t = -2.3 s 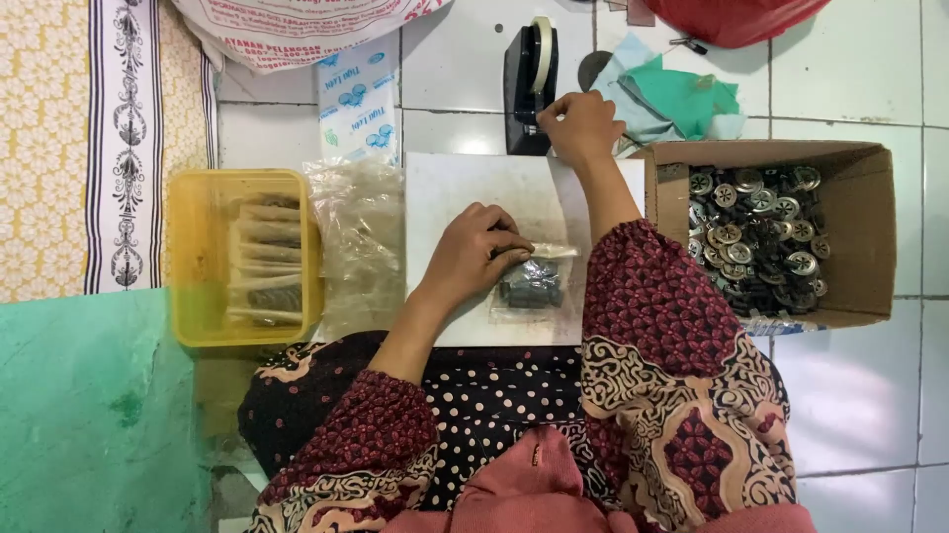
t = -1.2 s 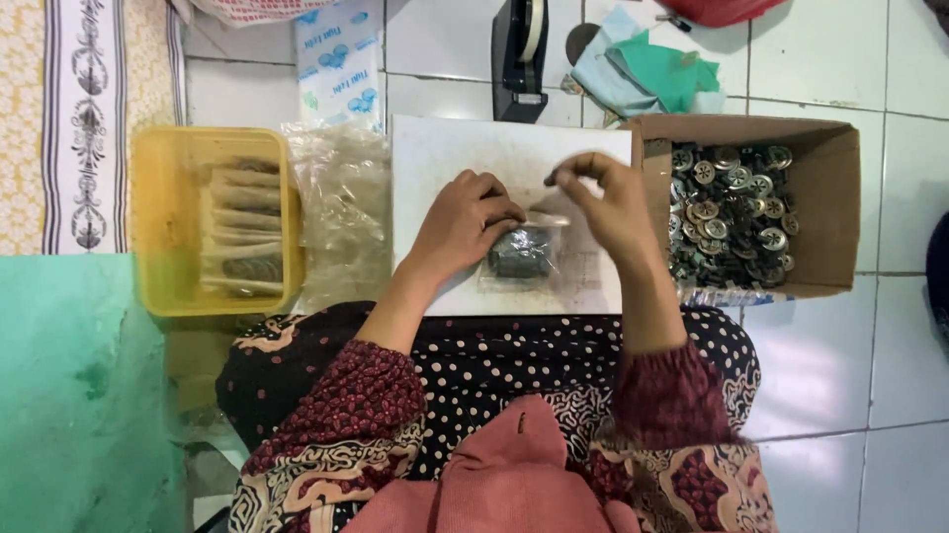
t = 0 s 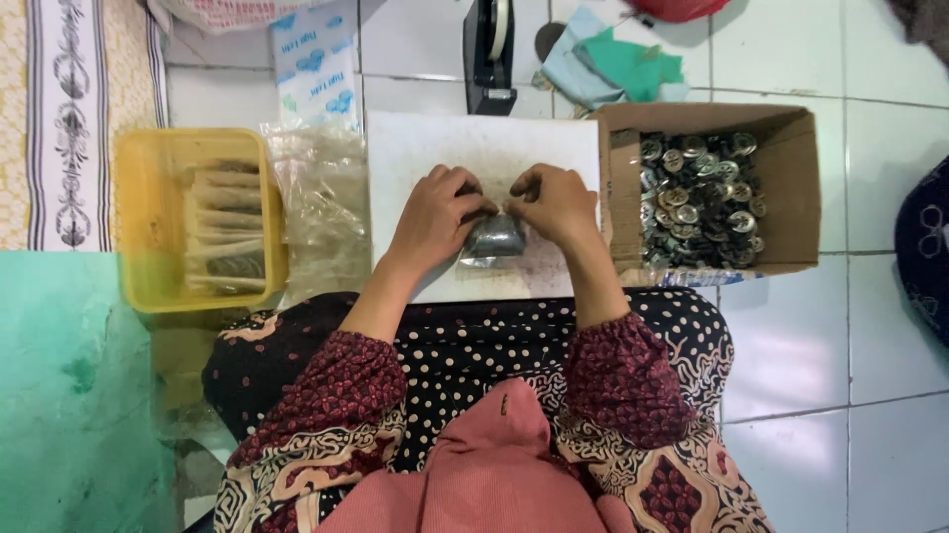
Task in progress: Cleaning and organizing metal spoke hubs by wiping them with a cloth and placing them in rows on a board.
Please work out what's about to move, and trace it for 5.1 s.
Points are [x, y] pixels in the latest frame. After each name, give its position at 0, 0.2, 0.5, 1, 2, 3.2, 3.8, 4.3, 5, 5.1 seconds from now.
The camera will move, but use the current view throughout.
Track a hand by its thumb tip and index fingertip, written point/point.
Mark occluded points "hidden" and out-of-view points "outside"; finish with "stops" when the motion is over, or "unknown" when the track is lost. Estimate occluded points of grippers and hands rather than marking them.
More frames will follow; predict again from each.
clear plastic packet of metal parts: [495, 234] [496, 238] [496, 250] [380, 290] [230, 202] [234, 213] stops
light blue and green cloth: [608, 65] [608, 65] [608, 65] [608, 65] [608, 65] [608, 65] [617, 74] [743, 37] [542, 405] [514, 411]
left hand: [486, 214]/[485, 213] [482, 225]/[486, 213] [518, 313]/[485, 231] [387, 302]/[379, 282] [247, 215]/[181, 186] [558, 255]/[544, 199] [556, 253]/[546, 200] [548, 261]/[533, 214] [511, 381]/[530, 339] [448, 381]/[483, 335]
right hand: [510, 207]/[516, 195] [517, 213]/[521, 209] [508, 230]/[514, 213] [407, 277]/[411, 246] [259, 217]/[259, 168] [659, 146]/[678, 121] [584, 91]/[585, 81] [805, 15]/outside [528, 518]/[517, 421] outside/[509, 451]

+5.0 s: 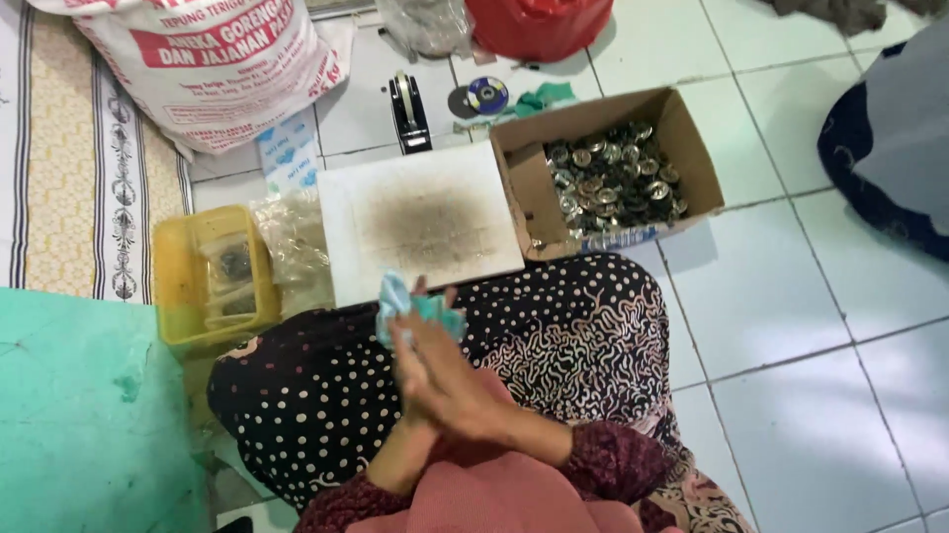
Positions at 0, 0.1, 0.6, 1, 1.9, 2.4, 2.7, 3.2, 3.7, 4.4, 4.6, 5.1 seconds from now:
light blue and green cloth: [415, 311] [390, 316] [408, 320] [467, 313] [476, 280] [500, 312] [494, 303] [446, 343] [428, 307] [461, 372] [456, 364] [481, 314]
left hand: [400, 305]/[429, 285] [356, 316]/[388, 285] [447, 362]/[450, 350] [481, 350]/[483, 330] [435, 304]/[471, 282] [413, 293]/[409, 268] [520, 353]/[453, 253] [392, 304]/[434, 348] [379, 309]/[417, 277] [417, 335]/[461, 360] [418, 322]/[447, 359] [449, 324]/[488, 303]
right hand: [397, 382]/[391, 321] [404, 420]/[387, 343] [471, 347]/[436, 270] [504, 338]/[475, 250] [504, 327]/[473, 267] [549, 284]/[548, 289] [506, 357]/[516, 336] [437, 444]/[425, 384] [626, 349]/[504, 317] [450, 414]/[452, 394] [460, 414]/[470, 409] [604, 378]/[488, 329]

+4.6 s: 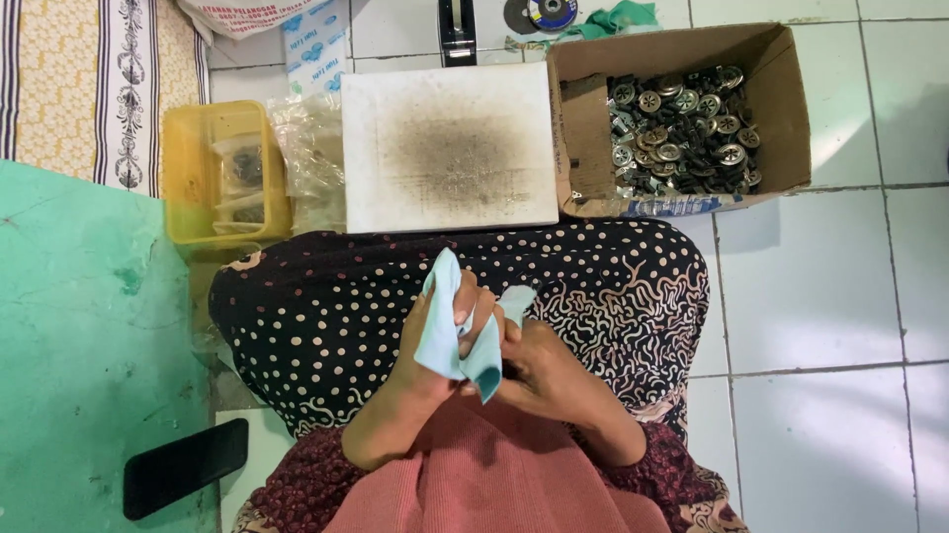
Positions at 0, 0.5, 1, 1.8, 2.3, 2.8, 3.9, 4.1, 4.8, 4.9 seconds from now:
light blue and green cloth: [466, 329] [504, 280] [497, 314] [496, 314] [486, 326] [426, 295] [526, 286] [560, 289] [576, 285] [635, 267]
left hand: [429, 274]/[456, 321] [464, 287]/[514, 265] [505, 308]/[513, 296] [411, 295]/[510, 294] [458, 295]/[471, 330] [401, 269]/[422, 294] [445, 309]/[517, 254] [518, 337]/[576, 307] [585, 424]/[610, 307] [602, 420]/[631, 321]
right hand: [462, 383]/[474, 377] [633, 372]/[508, 292] [567, 411]/[498, 301] [603, 374]/[504, 302] [455, 406]/[464, 322] [542, 453]/[470, 368] [492, 346]/[530, 272] [569, 298]/[543, 291] [620, 275]/[596, 269] [638, 265]/[631, 249]

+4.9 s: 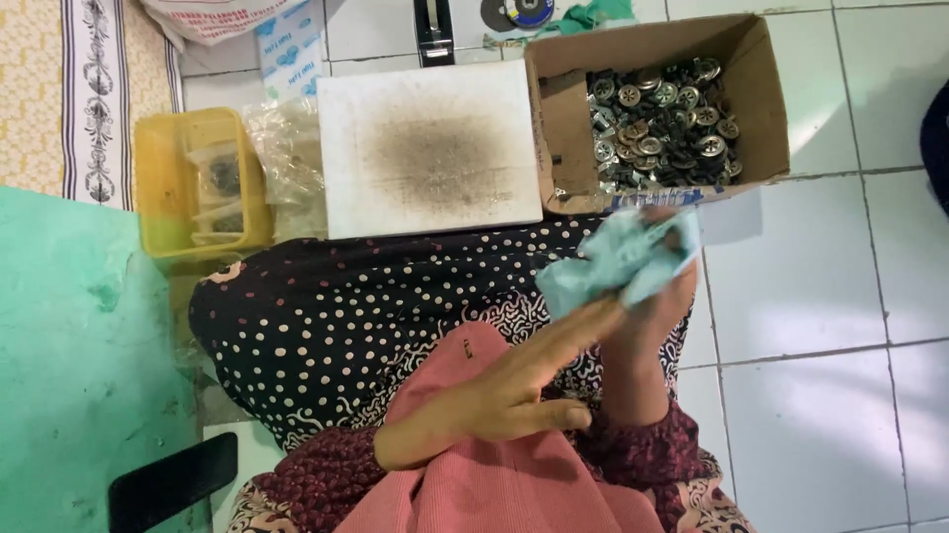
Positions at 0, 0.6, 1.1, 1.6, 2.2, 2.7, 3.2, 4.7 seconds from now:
light blue and green cloth: [620, 261] [461, 290] [509, 189] outside [577, 20] stops
left hand: [588, 418]/[614, 317] [424, 238]/[447, 205] [463, 137]/[449, 86] [530, 127]/[517, 79] [543, 129]/[538, 86] [607, 166]/[616, 132] [596, 157]/[612, 116] [593, 97]/[591, 100]
right hand: [619, 260]/[612, 244] [471, 305]/[463, 296] [531, 169]/[524, 146] outside [691, 77]/[703, 60] [673, 111]/[714, 82] [655, 126]/[655, 117] [626, 101]/[638, 85]

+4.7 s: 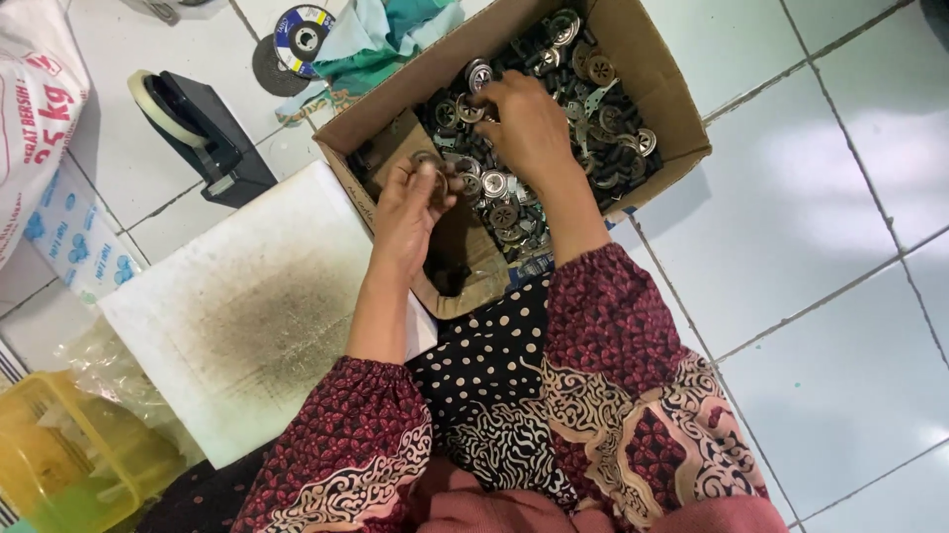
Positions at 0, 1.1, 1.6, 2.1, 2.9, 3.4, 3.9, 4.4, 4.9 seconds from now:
handful of round metal spoke hubs: [430, 170] [430, 173] [434, 177] [429, 174] [432, 174] [431, 174] [429, 170] [412, 175] [244, 383]
round metal spoke hub: hidden hidden hidden hidden hidden hidden [484, 101] [451, 133] [321, 253]
left hand: [427, 164]/[430, 160] [411, 155]/[421, 134] [430, 163]/[428, 140] [426, 162]/[421, 136] [404, 153]/[423, 137] [435, 168]/[434, 141] [435, 161]/[430, 138] [423, 170]/[419, 155] [242, 374]/[249, 352]
right hand: [477, 131]/[482, 103] [480, 118]/[474, 97] [455, 115]/[457, 87] [502, 109]/[490, 90] [461, 120]/[457, 111] [520, 113]/[522, 70] [494, 106]/[502, 119] [453, 135]/[457, 134] [329, 254]/[328, 232]

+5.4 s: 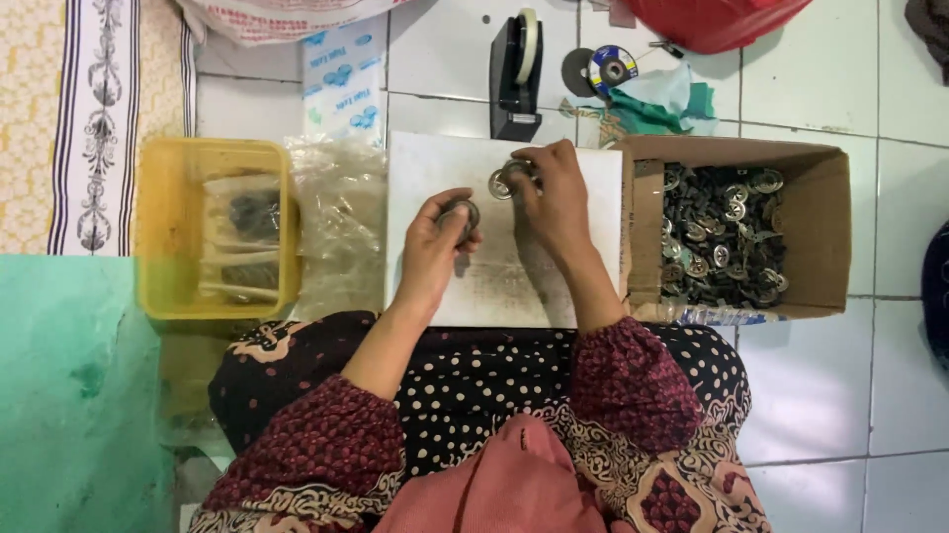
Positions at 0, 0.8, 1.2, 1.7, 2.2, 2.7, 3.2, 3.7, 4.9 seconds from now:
handful of round metal spoke hubs: [461, 216] [448, 221] [462, 212] [489, 223] [487, 228] [481, 233] [479, 233] [488, 237] [450, 206]
round metal spoke hub: [516, 173] [496, 201] stops
left hand: [462, 210]/[469, 194] [457, 217]/[460, 189] [468, 217]/[457, 181] [488, 236]/[493, 186] [495, 229]/[495, 203] [519, 244]/[506, 207] [522, 249]/[503, 213] [522, 255]/[514, 219] [454, 210]/[450, 171]
right hand: [512, 176]/[518, 155] [510, 210]/[518, 192] [500, 215]/[504, 203] [496, 225]/[507, 205] [508, 225]/[516, 212] [507, 225]/[508, 211] [511, 233]/[506, 215] [519, 241]/[508, 222] [493, 253]/[499, 234]

